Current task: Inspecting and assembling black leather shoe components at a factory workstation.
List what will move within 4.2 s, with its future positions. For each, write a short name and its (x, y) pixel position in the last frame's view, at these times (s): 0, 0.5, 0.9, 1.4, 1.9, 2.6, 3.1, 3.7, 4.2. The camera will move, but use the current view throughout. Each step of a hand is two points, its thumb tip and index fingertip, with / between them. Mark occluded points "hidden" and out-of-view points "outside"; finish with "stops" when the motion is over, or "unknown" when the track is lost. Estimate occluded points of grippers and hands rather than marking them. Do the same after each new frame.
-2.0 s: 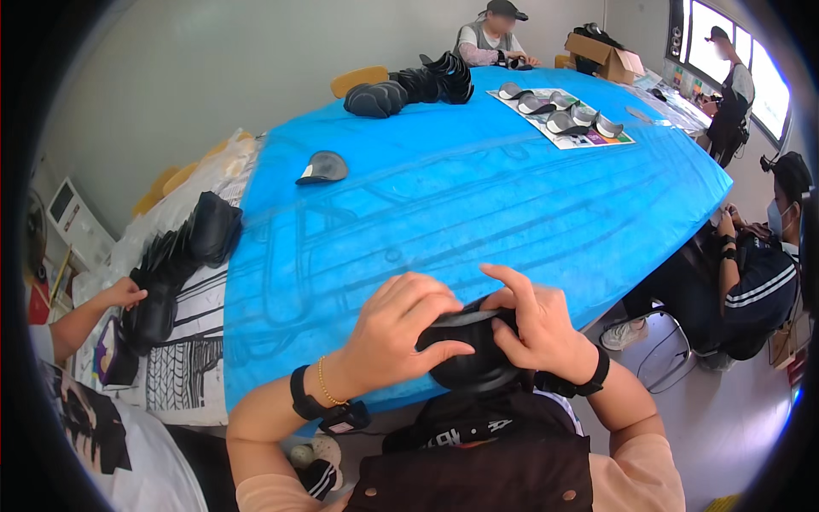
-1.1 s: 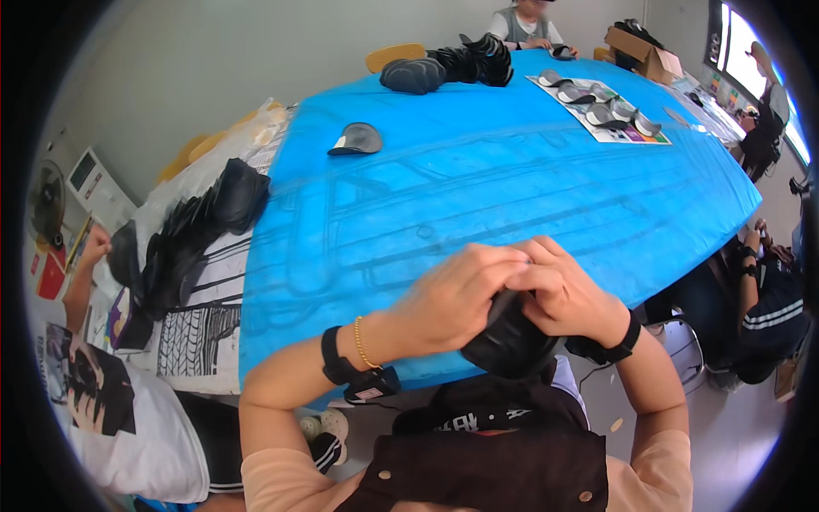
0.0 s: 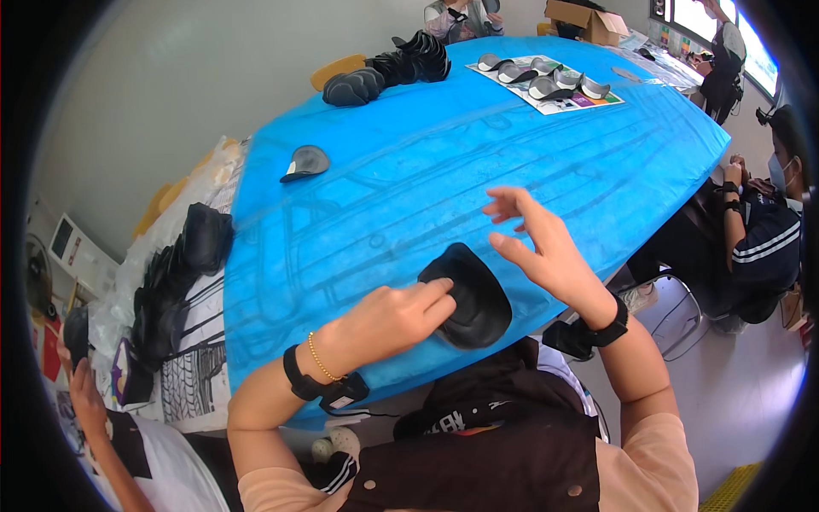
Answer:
black leather shoe heel piece: (466, 296) (467, 279) (466, 290) (460, 301) (461, 291) (466, 277) (460, 296) stops
left hand: (427, 314)/(436, 309) (439, 309)/(453, 297) (452, 321)/(457, 300) (459, 317)/(455, 310) (454, 293)/(442, 291) (479, 336)/(486, 290) (472, 308)/(479, 301) (455, 295)/(457, 305) (467, 326)/(471, 321)
right hand: (494, 245)/(495, 193) (492, 282)/(493, 273) (489, 297)/(493, 286) (478, 295)/(471, 274) (493, 284)/(488, 267) (491, 276)/(485, 259) (485, 287)/(475, 264) (514, 308)/(511, 284) (499, 312)/(510, 294)

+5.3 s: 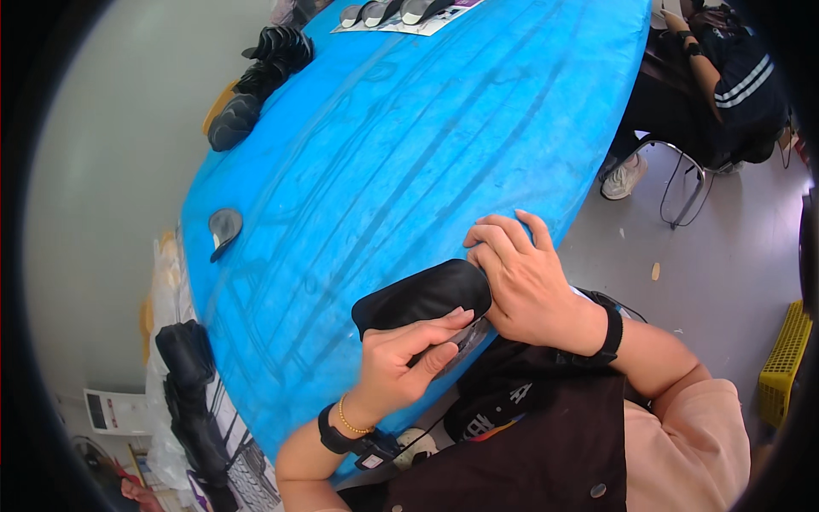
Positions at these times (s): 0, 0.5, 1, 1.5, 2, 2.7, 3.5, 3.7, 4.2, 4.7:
black leather shoe heel piece: (422, 311) (424, 304) (412, 301) (408, 307) (409, 303) (423, 275) (459, 345) (459, 356) (453, 397) (458, 374)
left hand: (455, 344)/(457, 332) (457, 337)/(454, 331) (422, 331)/(428, 328) (371, 358)/(390, 345) (317, 395)/(361, 350) (438, 325)/(419, 294) (438, 371)/(428, 348) (456, 377)/(441, 356) (457, 355)/(415, 396) (450, 371)/(423, 353)
right hand: (490, 284)/(480, 257) (499, 280)/(480, 263) (498, 283)/(485, 260) (404, 378)/(412, 270) (385, 378)/(416, 234) (420, 326)/(413, 224) (467, 347)/(446, 311) (461, 340)/(460, 320) (455, 339)/(444, 333) (463, 309)/(463, 294)

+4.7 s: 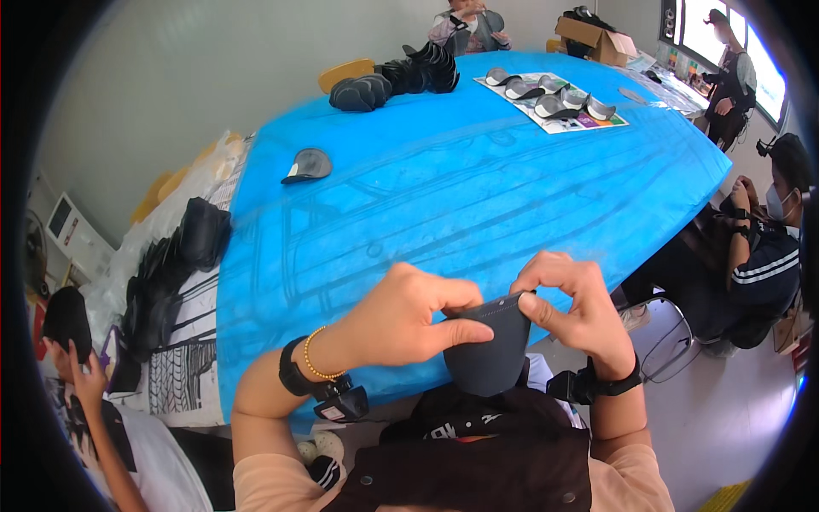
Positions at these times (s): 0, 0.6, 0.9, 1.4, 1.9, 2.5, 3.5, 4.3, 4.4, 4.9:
black leather shoe heel piece: (489, 346) (491, 326) (489, 317) (492, 323) (490, 315) (474, 295) (434, 309) (429, 309) (428, 311) (405, 306)
left hand: (487, 339)/(471, 321) (491, 298)/(480, 300) (486, 295)/(471, 291) (447, 309)/(443, 298) (443, 315)/(443, 304) (434, 311)/(432, 300) (415, 354)/(417, 315) (436, 353)/(439, 343) (440, 355)/(441, 346) (421, 341)/(420, 335)
right hand: (519, 299)/(519, 293) (512, 295)/(514, 287) (508, 288)/(505, 281) (515, 286)/(504, 277) (494, 310)/(489, 292) (490, 299)/(485, 242) (466, 296)/(466, 282) (466, 315)/(447, 283) (464, 312)/(444, 282) (442, 312)/(424, 281)

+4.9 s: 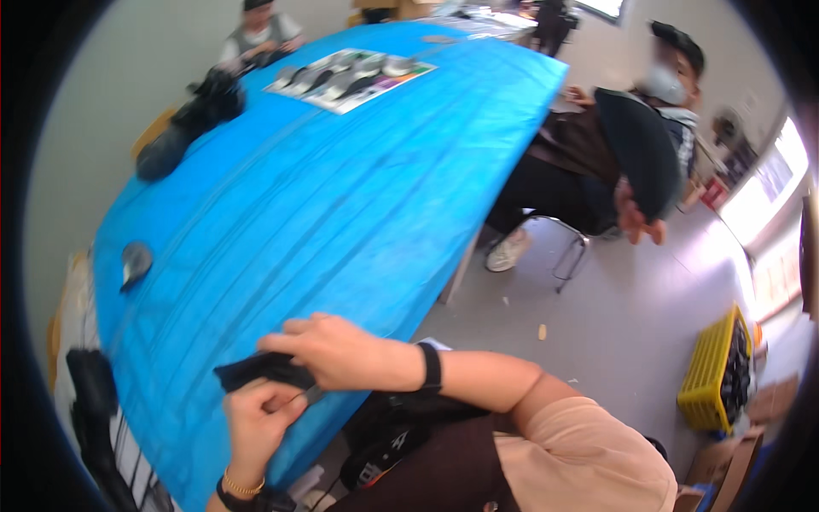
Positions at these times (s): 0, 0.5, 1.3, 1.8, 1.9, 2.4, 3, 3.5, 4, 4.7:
black leather shoe heel piece: (265, 376) (284, 329) (281, 310) (290, 317) (289, 318) (294, 317) (301, 318) (302, 318) (306, 314) (316, 316)
left hand: (301, 400)/(296, 396) (299, 363)/(285, 365) (310, 334)/(298, 361) (319, 330)/(306, 353) (318, 329)/(305, 354) (309, 324)/(302, 346) (352, 366)/(312, 365) (325, 350)/(314, 358) (316, 336)/(314, 365) (319, 343)/(323, 360)
right hand: (303, 363)/(267, 344) (313, 325)/(292, 283) (317, 341)/(295, 284) (338, 338)/(307, 286) (341, 341)/(307, 289) (349, 337)/(322, 279) (352, 336)/(326, 264) (339, 342)/(332, 264) (356, 334)/(342, 265) (355, 340)/(344, 281)

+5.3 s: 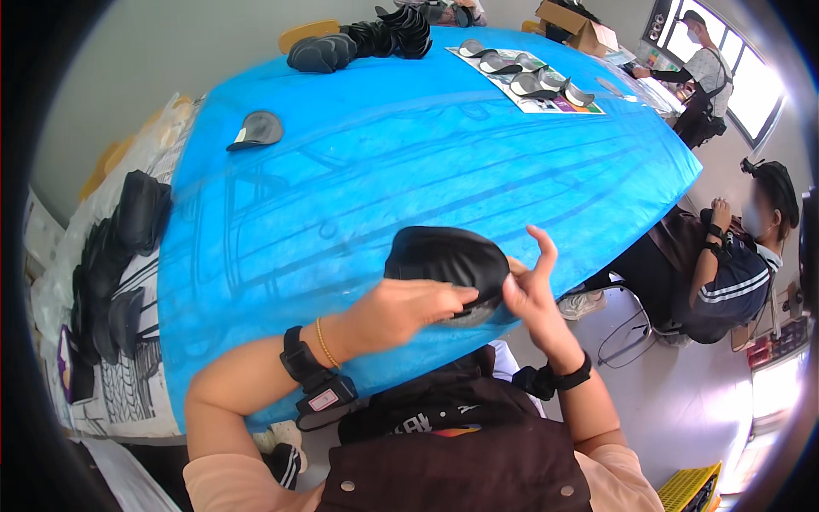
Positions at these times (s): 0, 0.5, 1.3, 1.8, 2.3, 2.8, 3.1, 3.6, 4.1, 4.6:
left hand: (448, 317)/(455, 311) (447, 331)/(455, 326) (443, 311)/(450, 306) (436, 315)/(448, 311) (444, 341)/(459, 311) (435, 340)/(468, 298) (438, 349)/(465, 323) (402, 320)/(419, 290) (402, 298)/(401, 296) (404, 296)/(406, 291)
right hand: (497, 285)/(512, 228) (472, 292)/(477, 276) (474, 267)/(473, 247) (475, 276)/(474, 254) (493, 279)/(477, 246) (487, 281)/(469, 251) (478, 279)/(471, 253) (474, 279)/(463, 252) (468, 275)/(455, 249) (473, 280)/(466, 256)

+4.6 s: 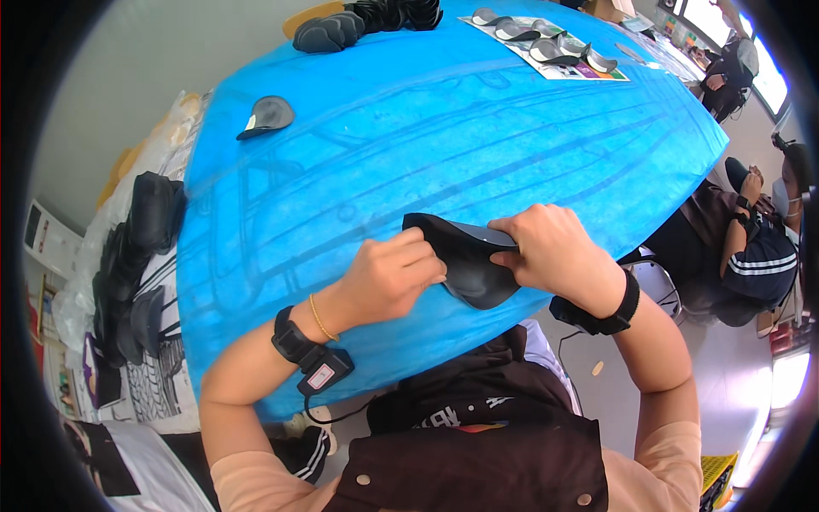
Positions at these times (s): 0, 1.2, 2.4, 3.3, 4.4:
black leather shoe heel piece: (468, 259) (451, 226) (451, 253) (453, 246) (450, 259)
left hand: (431, 278)/(432, 273) (469, 256)/(436, 267) (479, 289)/(448, 296) (472, 255)/(442, 281) (441, 307)/(428, 295)
right hand: (503, 259)/(495, 234) (495, 211)/(492, 185) (466, 352)/(473, 349) (465, 347)/(454, 300) (466, 338)/(455, 307)

